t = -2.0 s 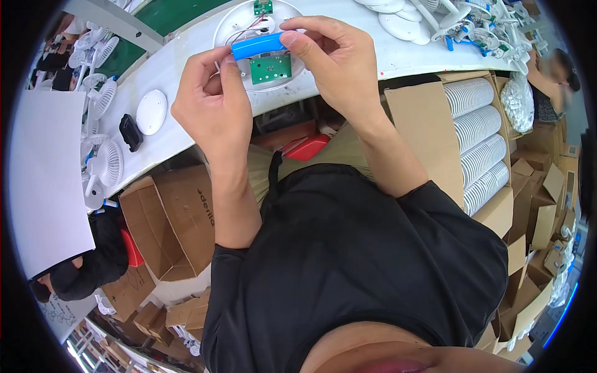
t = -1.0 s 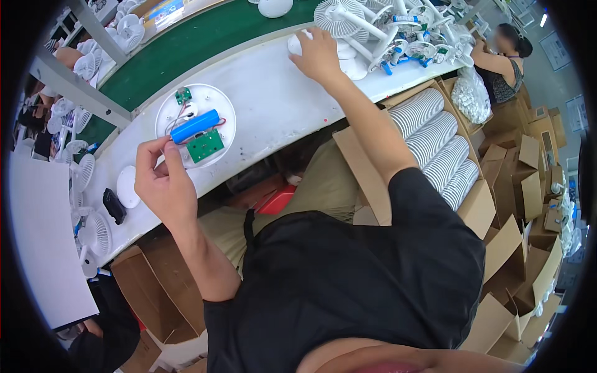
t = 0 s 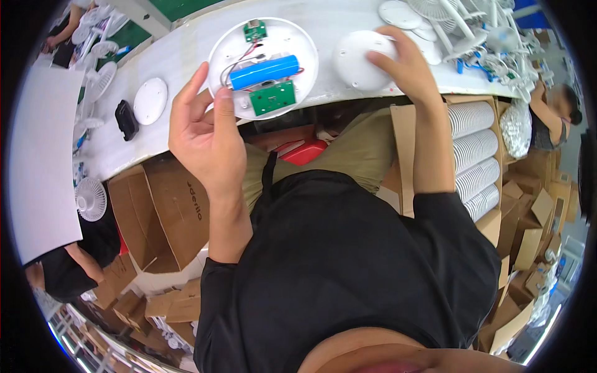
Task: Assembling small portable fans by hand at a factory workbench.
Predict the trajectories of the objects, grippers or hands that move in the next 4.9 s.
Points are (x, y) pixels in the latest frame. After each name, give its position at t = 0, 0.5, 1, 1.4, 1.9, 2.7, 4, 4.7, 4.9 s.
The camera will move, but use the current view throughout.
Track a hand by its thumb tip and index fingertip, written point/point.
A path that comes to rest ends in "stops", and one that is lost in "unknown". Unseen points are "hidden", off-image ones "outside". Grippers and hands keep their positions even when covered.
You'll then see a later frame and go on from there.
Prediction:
white portable fan: (263, 69) (245, 41) (252, 46) (264, 70) (268, 93) (299, 101) (334, 89) (351, 102) (348, 111)
round white base cover: (364, 61) (278, 81) (276, 97) (286, 120) (285, 143) (242, 148) (245, 146) (278, 169) (290, 182)
left hand: (226, 90)/(202, 65) (227, 108)/(196, 86) (255, 144)/(197, 113) (250, 154)/(212, 106) (255, 180)/(229, 136) (138, 153)/(229, 112) (163, 107)/(246, 96) (142, 190)/(249, 84) (216, 165)/(287, 140)
right hand: (370, 58)/(373, 32) (301, 79)/(302, 30) (300, 103)/(298, 49) (310, 138)/(313, 67) (298, 154)/(283, 116) (270, 171)/(236, 105) (266, 189)/(246, 69) (311, 223)/(288, 58) (308, 222)/(270, 90)

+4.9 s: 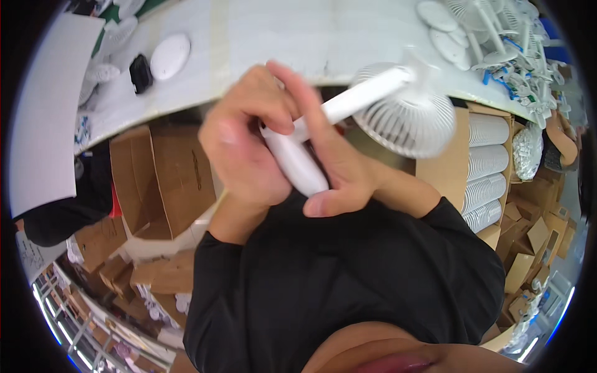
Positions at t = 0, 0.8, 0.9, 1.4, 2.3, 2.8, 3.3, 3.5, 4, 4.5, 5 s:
white portable fan: (354, 104) outside outside outside outside outside outside outside outside hidden hidden
round white base cover: (289, 164) outside outside outside outside outside outside outside outside hidden hidden
white portable fan: hidden outside outside outside outside outside (102, 22) (102, 22) hidden hidden hidden
white portable fan: hidden outside outside outside outside outside outside outside outside (317, 27) (304, 43)
left hand: (221, 139)/(291, 125) (254, 68)/(253, 63) (257, 70)/(256, 64) (263, 83)/(263, 78) (280, 81)/(281, 73) (290, 82)/(290, 76) (288, 84)/(287, 77) (281, 85)/(279, 79) (261, 27)/(246, 6) (317, 43)/(308, 24) (279, 39)/(276, 20)
right hand: (300, 208)/(282, 75) outside outside outside outside outside outside outside outside outside/(314, 11) (320, 20)/(308, 5)

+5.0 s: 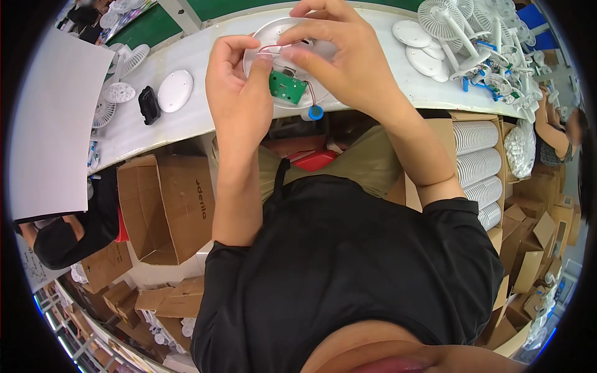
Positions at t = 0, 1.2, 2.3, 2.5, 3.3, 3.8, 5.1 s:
white portable fan: (287, 67) (306, 61) (297, 53) (312, 51) (302, 52) (300, 61) (280, 73)
round white base cover: (410, 34) (410, 34) (410, 34) (410, 34) (356, 47) (396, 65) (292, 90)
left hand: (269, 64)/(266, 47) (278, 59)/(275, 50) (275, 58)/(268, 58) (270, 56)/(270, 52) (259, 61)/(253, 34) (263, 74)/(249, 46) (264, 123)/(239, 90)
right hand: (300, 45)/(289, 32) (340, 110)/(338, 91) (314, 66)/(312, 53) (340, 51)/(342, 28) (354, 58)/(353, 44) (399, 62)/(396, 39) (307, 115)/(312, 62)

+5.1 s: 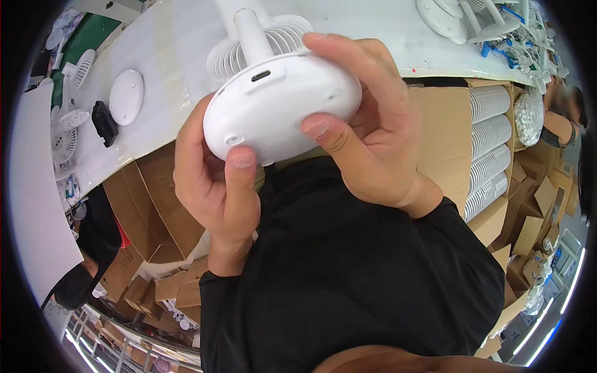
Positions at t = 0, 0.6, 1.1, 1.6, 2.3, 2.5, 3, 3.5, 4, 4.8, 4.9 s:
white portable fan: (257, 48) (270, 86) (329, 178) (324, 191) (315, 180) (308, 190) (322, 201) (313, 217) (284, 234) outside outside
round white base cover: (282, 110) (279, 131) (278, 218) (280, 249) (274, 265) (284, 282) (272, 295) (252, 326) (230, 318) outside outside
left hand: (247, 141)/(204, 94) (202, 122)/(232, 98) (161, 153)/(232, 125) (149, 159)/(219, 127) (150, 159)/(223, 157) (171, 187)/(241, 179) (167, 179)/(242, 156) (172, 195)/(241, 170) (156, 205)/(227, 187) (224, 68)/(222, 70) (238, 60)/(235, 61)
right hand: (305, 121)/(305, 45) (290, 136)/(281, 79) (296, 153)/(271, 100) (286, 194)/(245, 124) (269, 206)/(233, 114) (269, 208)/(231, 112) (276, 224)/(234, 105) (280, 246)/(220, 120) (287, 246)/(233, 137) outside outside

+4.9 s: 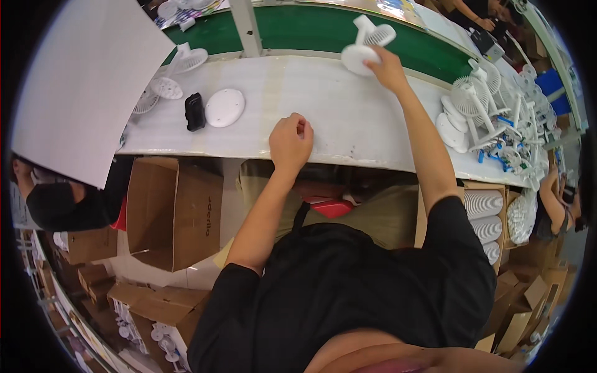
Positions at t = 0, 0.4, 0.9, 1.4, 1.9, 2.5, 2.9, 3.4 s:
white portable fan: (367, 47) (399, 18) (399, 18) (399, 18) (399, 18) (399, 18) hidden hidden
round white base cover: (360, 60) (412, 35) (412, 35) (412, 35) (412, 35) (412, 35) hidden hidden
white portable fan: (479, 106) (479, 106) (479, 106) (479, 106) (474, 98) (451, 79) (406, 110) (406, 112)
left hand: (304, 127)/(302, 127) (274, 117)/(273, 114) (239, 78)/(238, 78) (259, 106)/(257, 106) (276, 121)/(275, 121) (306, 119)/(304, 111) (370, 123)/(363, 92) (361, 115)/(359, 94)
right hand: (370, 62)/(370, 47) (373, 77)/(369, 70) (468, 227)/(469, 223) (487, 212)/(490, 209) (465, 108)/(470, 99) (454, 72)/(453, 71) (382, 84)/(384, 87) (375, 103)/(370, 95)

